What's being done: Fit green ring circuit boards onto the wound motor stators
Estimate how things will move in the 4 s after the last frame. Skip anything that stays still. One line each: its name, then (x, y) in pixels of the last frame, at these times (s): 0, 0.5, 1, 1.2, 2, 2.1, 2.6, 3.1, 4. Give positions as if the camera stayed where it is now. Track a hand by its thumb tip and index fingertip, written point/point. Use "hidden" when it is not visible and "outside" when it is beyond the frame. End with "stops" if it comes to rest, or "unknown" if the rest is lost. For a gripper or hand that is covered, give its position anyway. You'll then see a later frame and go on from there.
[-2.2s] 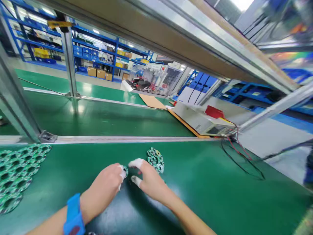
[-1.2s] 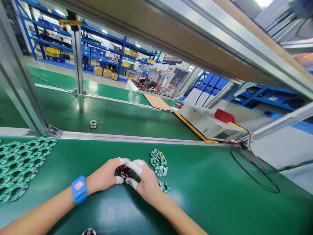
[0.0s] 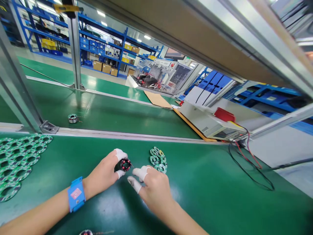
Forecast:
green ring circuit board: hidden hidden hidden hidden hidden hidden (154, 155) (133, 164) (123, 167)
left hand: (121, 170)/(128, 164) (119, 169)/(130, 166) (120, 167)/(134, 167) (120, 166)/(133, 166) (125, 175)/(130, 168) (125, 174)/(128, 160) (112, 168)/(125, 154) (129, 159)/(127, 169) (123, 174)/(120, 170)
right hand: (132, 174)/(135, 177) (134, 174)/(129, 176) (134, 180)/(132, 186) (135, 180)/(135, 188) (141, 176)/(136, 179) (137, 180)/(132, 182) (160, 160)/(152, 156) (128, 167)/(128, 156) (126, 172)/(125, 162)

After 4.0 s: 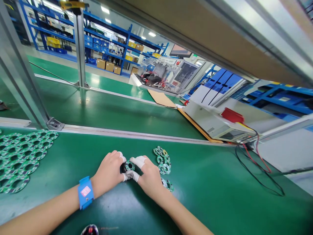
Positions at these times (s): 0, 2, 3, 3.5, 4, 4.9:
black wound motor stator: (127, 169) outside stops
green ring circuit board: (130, 166) outside stops
green ring circuit board: hidden hidden hidden (159, 153) (161, 154) (152, 150)
left hand: (127, 172)/(124, 168) (113, 139)/(113, 128) (120, 174)/(127, 169) (124, 174)/(124, 171) (117, 177)/(127, 166) (127, 156)/(132, 152)
right hand: (130, 171)/(129, 160) (111, 229)/(117, 222) (121, 176)/(118, 169) (139, 167)/(130, 163) (165, 155)/(160, 153) (152, 152)/(151, 151)

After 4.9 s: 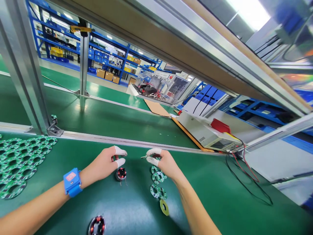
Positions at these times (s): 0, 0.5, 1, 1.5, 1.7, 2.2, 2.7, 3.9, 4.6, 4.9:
black wound motor stator: (121, 174) (121, 174) (120, 174) (121, 174) (120, 174) (121, 173) (130, 174) (96, 125) (83, 123) (83, 123)
black wound motor stator: (96, 227) (96, 227) (96, 227) (96, 227) (96, 227) (96, 227) (96, 227) (120, 193) (121, 172) (121, 172)
green ring circuit board: (146, 157) (130, 165) (125, 170) (123, 171) (123, 171) (123, 170) (129, 172) hidden (83, 120) (83, 120)
left hand: (123, 162)/(128, 158) (129, 163)/(124, 173) (121, 180)/(117, 174) (121, 180)/(117, 175) (120, 180)/(117, 175) (120, 180)/(117, 175) (117, 177)/(122, 182) (102, 134)/(101, 125) (115, 178)/(127, 170) (118, 179)/(127, 168)
right hand: (146, 159)/(145, 158) (129, 172)/(130, 157) (123, 178)/(124, 168) (126, 178)/(122, 166) (125, 179)/(122, 167) (123, 179)/(119, 167) (127, 181)/(120, 167) (113, 207)/(112, 196) (119, 194)/(117, 196) (156, 154)/(152, 150)

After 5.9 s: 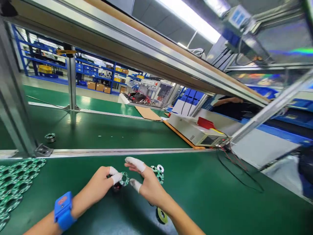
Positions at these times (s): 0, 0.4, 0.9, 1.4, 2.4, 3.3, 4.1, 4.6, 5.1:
black wound motor stator: (117, 186) (117, 186) (116, 184) (116, 185) (119, 187) (119, 185) (112, 188) (110, 189) (88, 143)
green ring circuit board: (124, 179) (123, 176) (123, 173) (117, 181) (118, 185) (119, 183) (112, 187) (112, 187) (95, 169)
left hand: (123, 176)/(118, 187) (121, 176)/(118, 184) (118, 193)/(113, 185) (115, 190)/(111, 187) (109, 191)/(116, 188) (111, 193)/(117, 197) (121, 194)/(117, 191) (121, 192)/(118, 189) (96, 147)/(93, 138)
right hand: (133, 181)/(126, 161) (123, 185)/(121, 172) (123, 179)/(124, 173) (120, 188)/(118, 178) (118, 191)/(115, 182) (125, 189)/(116, 178) (125, 184)/(122, 188) (127, 183)/(123, 186) unknown

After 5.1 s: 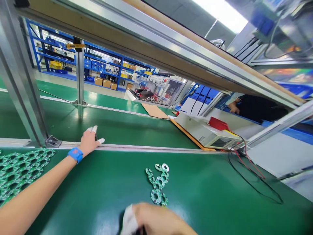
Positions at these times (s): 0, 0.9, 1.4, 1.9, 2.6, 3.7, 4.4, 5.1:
black wound motor stator: (95, 136) (9, 127) stops
green ring circuit board: (100, 162) (74, 131) stops
green ring circuit board: (149, 172) (149, 172) (150, 171) (133, 178) (136, 169) (126, 180) stops
left hand: (103, 141)/(99, 133) (122, 189)/(128, 180) (121, 190)/(129, 177) (126, 173)/(127, 176) (128, 187)/(121, 179) (122, 188)/(119, 185) (121, 188)/(119, 186) (122, 192)/(121, 183)

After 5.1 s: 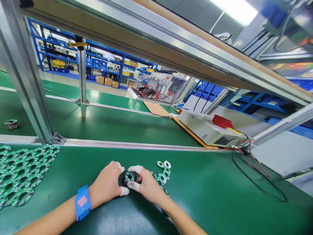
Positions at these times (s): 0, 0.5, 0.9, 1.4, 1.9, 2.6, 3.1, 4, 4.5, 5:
black wound motor stator: (127, 179) (133, 178) (132, 175) (125, 177) (123, 177) (124, 171) (79, 130) stops
green ring circuit board: (130, 177) (134, 174) (134, 172) (124, 174) (122, 175) (124, 170) (79, 128) stops
green ring circuit board: hidden hidden hidden hidden hidden hidden (154, 176) (154, 176) (150, 164) (133, 170)
left hand: (126, 187)/(125, 179) (126, 183)/(127, 189) (123, 182)/(129, 186) (133, 185)/(133, 181) (132, 186)/(130, 182) (129, 169)/(127, 166) (107, 147)/(109, 138) (122, 183)/(131, 176) (125, 171)/(128, 164) (129, 169)/(128, 176)
right hand: (131, 184)/(127, 171) (134, 185)/(128, 173) (137, 182)/(131, 170) (134, 176)/(134, 179) (134, 176)/(133, 179) (133, 182)/(131, 186) unknown

